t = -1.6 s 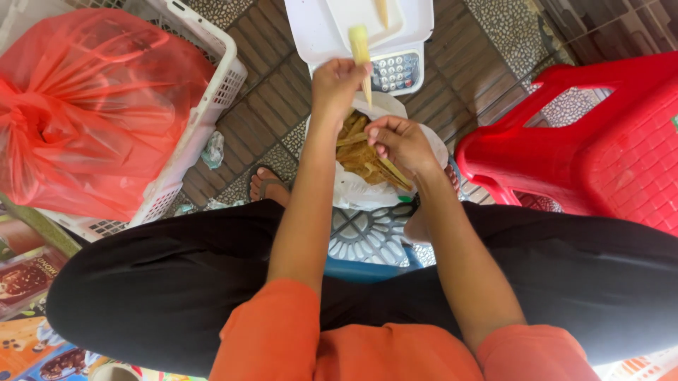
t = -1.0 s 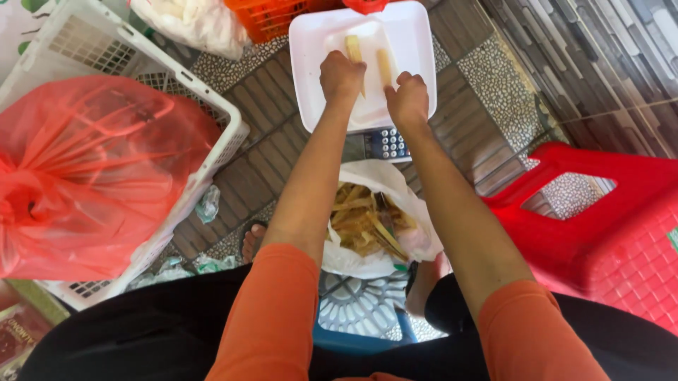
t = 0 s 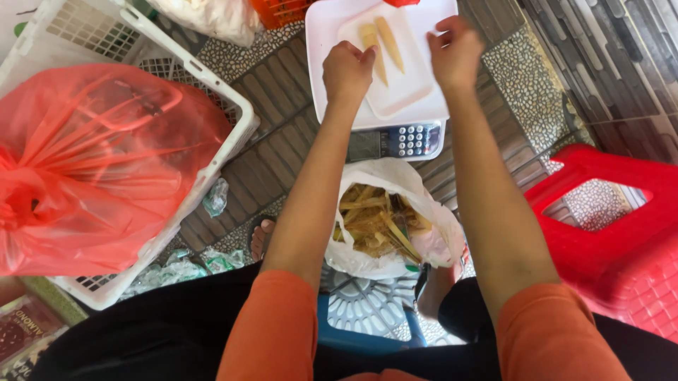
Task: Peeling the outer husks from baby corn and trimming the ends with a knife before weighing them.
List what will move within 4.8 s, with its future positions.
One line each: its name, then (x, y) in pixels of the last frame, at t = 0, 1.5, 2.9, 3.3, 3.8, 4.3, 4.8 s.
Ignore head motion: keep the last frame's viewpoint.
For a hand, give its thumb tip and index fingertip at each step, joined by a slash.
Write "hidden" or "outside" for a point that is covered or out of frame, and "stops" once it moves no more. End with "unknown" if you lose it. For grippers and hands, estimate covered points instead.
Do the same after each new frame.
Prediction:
yellow baby corn ear: hidden (370, 164) (389, 207) (394, 210) (397, 214) (370, 208) (383, 202)
knife with green-tipped handle: (400, 215) (399, 184) (432, 263) (435, 267) (446, 271) (440, 273) (426, 280)
left hand: (377, 50)/(363, 62) (362, 169)/(358, 157) (403, 222)/(409, 200) (408, 225)/(408, 205) (407, 232)/(412, 209) (379, 189)/(389, 192) (380, 204)/(388, 197)
right hand: (426, 36)/(436, 30) (399, 193)/(397, 177) (416, 243)/(416, 207) (416, 228)/(421, 209) (425, 225)/(429, 212) (426, 222)/(418, 196) (414, 230)/(407, 196)

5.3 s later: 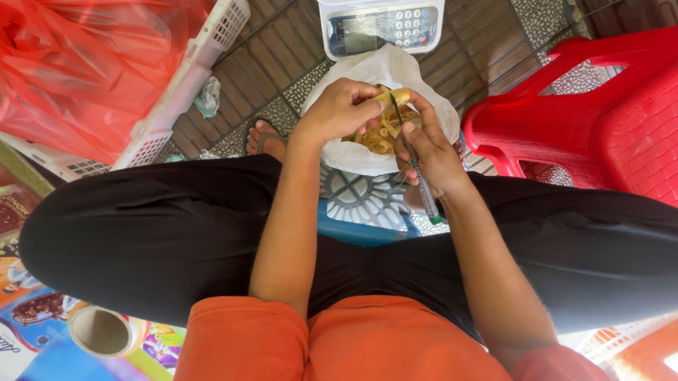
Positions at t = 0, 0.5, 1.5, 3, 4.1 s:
yellow baby corn ear: (383, 101) (381, 102) (389, 101) (391, 94) (372, 58)
knife with green-tipped handle: (414, 159) (413, 155) (409, 157) (415, 151) (398, 194)
left hand: (381, 105)/(384, 110) (386, 113)/(390, 92) (384, 99)/(383, 97) (397, 102)/(399, 85) (370, 59)/(373, 34)
right hand: (408, 124)/(405, 94) (410, 119)/(412, 89) (408, 119)/(411, 87) (419, 113)/(428, 80) (384, 148)/(373, 130)

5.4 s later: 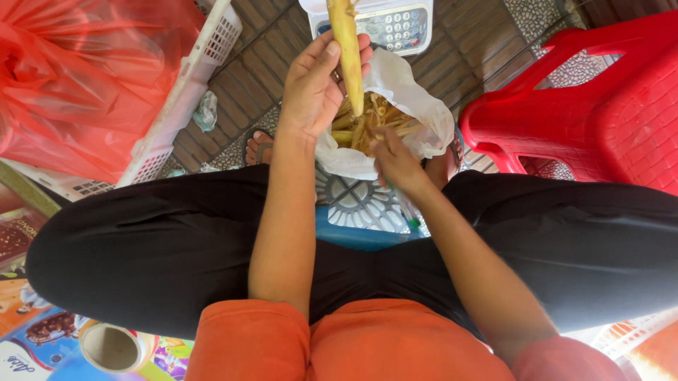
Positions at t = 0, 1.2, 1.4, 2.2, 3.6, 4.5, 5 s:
yellow baby corn ear: (347, 53) (391, 81) (390, 81) (376, 78) (415, 86) (407, 102) (410, 88)
knife with green-tipped handle: (396, 190) hidden hidden hidden hidden hidden (409, 139)
left hand: (337, 48)/(352, 30) (384, 85)/(388, 66) (387, 84)/(391, 67) (386, 83)/(378, 63) (413, 134)/(407, 93) (367, 115)/(370, 66) (406, 128)/(403, 120)
right hand: (372, 143)/(372, 130) (405, 89)/(401, 85) (400, 88)/(402, 86) (387, 98)/(397, 88) (418, 77)/(419, 69) (423, 89)/(410, 72) (424, 80)/(414, 72)

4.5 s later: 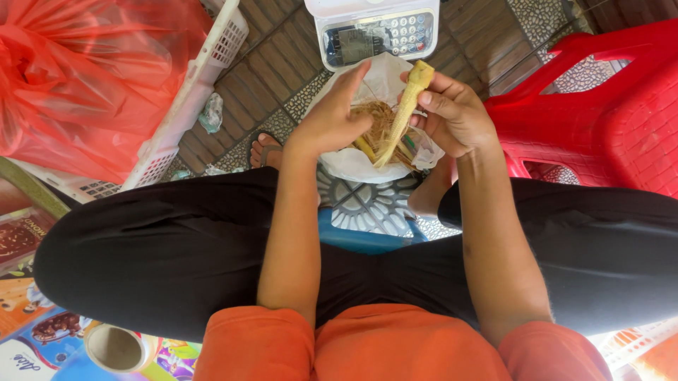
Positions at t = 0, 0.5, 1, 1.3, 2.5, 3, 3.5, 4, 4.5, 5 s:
yellow baby corn ear: (407, 106) (409, 92) (411, 90) (426, 76) (433, 77) (438, 71) (437, 72) (406, 79) (371, 67) (361, 77)
left hand: (367, 119)/(370, 71) (406, 132)/(402, 124) (384, 85)/(378, 107) (400, 110)/(399, 89) (385, 117)/(368, 110) (416, 117)/(406, 118) (410, 133)/(413, 130) (395, 91)/(400, 66) (369, 68)/(376, 55) (348, 63)/(380, 42)
right hand: (422, 93)/(409, 77) (423, 84)/(413, 77) (420, 92)/(404, 79) (434, 85)/(420, 72) (436, 72)/(440, 74) (430, 78)/(443, 78) (431, 83)/(437, 75) (408, 96)/(406, 83) (384, 139)/(391, 155) (396, 145)/(401, 132)

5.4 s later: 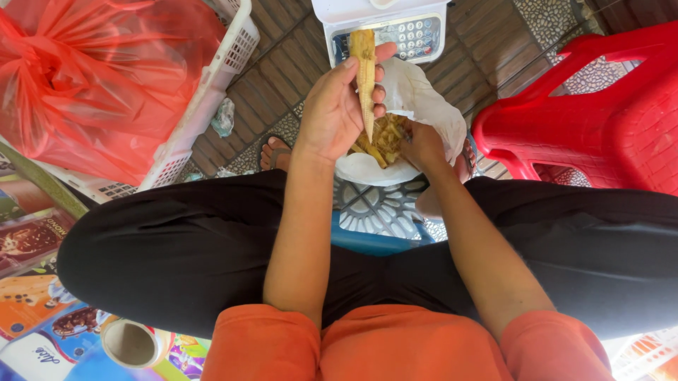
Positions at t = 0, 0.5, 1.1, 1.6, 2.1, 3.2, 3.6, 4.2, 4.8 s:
yellow baby corn ear: (364, 80) (350, 76) (375, 99) (377, 98) (391, 95) (393, 101) (395, 95) (373, 100) (377, 77)
knife with green-tipped handle: (411, 138) (404, 143) (427, 120) (451, 131) (424, 118) (423, 122) (436, 140) (445, 133) (422, 156)
left hand: (349, 60)/(385, 49) (336, 59)/(364, 34) (382, 83)/(394, 68) (378, 81)/(391, 66) (379, 84)/(391, 62) (397, 106)/(390, 68) (394, 104)/(393, 64) (361, 87)/(390, 64) (381, 83)/(377, 56)
right hand: (400, 144)/(400, 125) (400, 154)/(396, 135) (405, 115)/(409, 59) (436, 91)/(432, 48) (412, 106)/(418, 60) (412, 106)/(415, 58) (439, 94)/(425, 54) (451, 81)/(441, 46) (399, 116)/(400, 110)

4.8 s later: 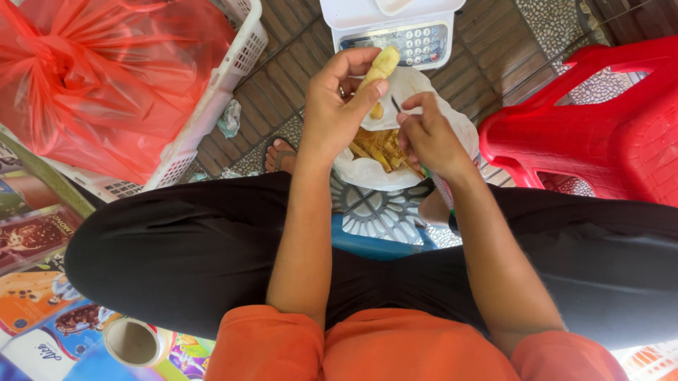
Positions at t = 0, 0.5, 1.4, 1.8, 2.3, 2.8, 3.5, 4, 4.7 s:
yellow baby corn ear: (378, 76) (387, 82) (393, 96) (403, 102) (382, 81) (382, 96) (395, 92) (399, 84) (398, 86)
knife with green-tipped handle: (424, 157) (430, 141) (425, 131) (439, 128) (419, 134) (427, 117) (431, 131) (426, 137) (434, 141)
left hand: (383, 83)/(379, 55) (377, 91)/(384, 62) (384, 105)/(393, 80) (394, 108)/(407, 84) (370, 69)/(385, 47) (374, 75)/(390, 57) (384, 83)/(397, 60) (386, 87)/(394, 58) (381, 85)/(396, 60)
right hand: (401, 117)/(402, 110) (415, 116)/(409, 64) (414, 106)/(414, 84) (430, 96)/(430, 97) (407, 112)/(407, 78) (412, 107)/(425, 55) (417, 107)/(422, 56) (416, 109)/(417, 59) (435, 97)/(422, 58)

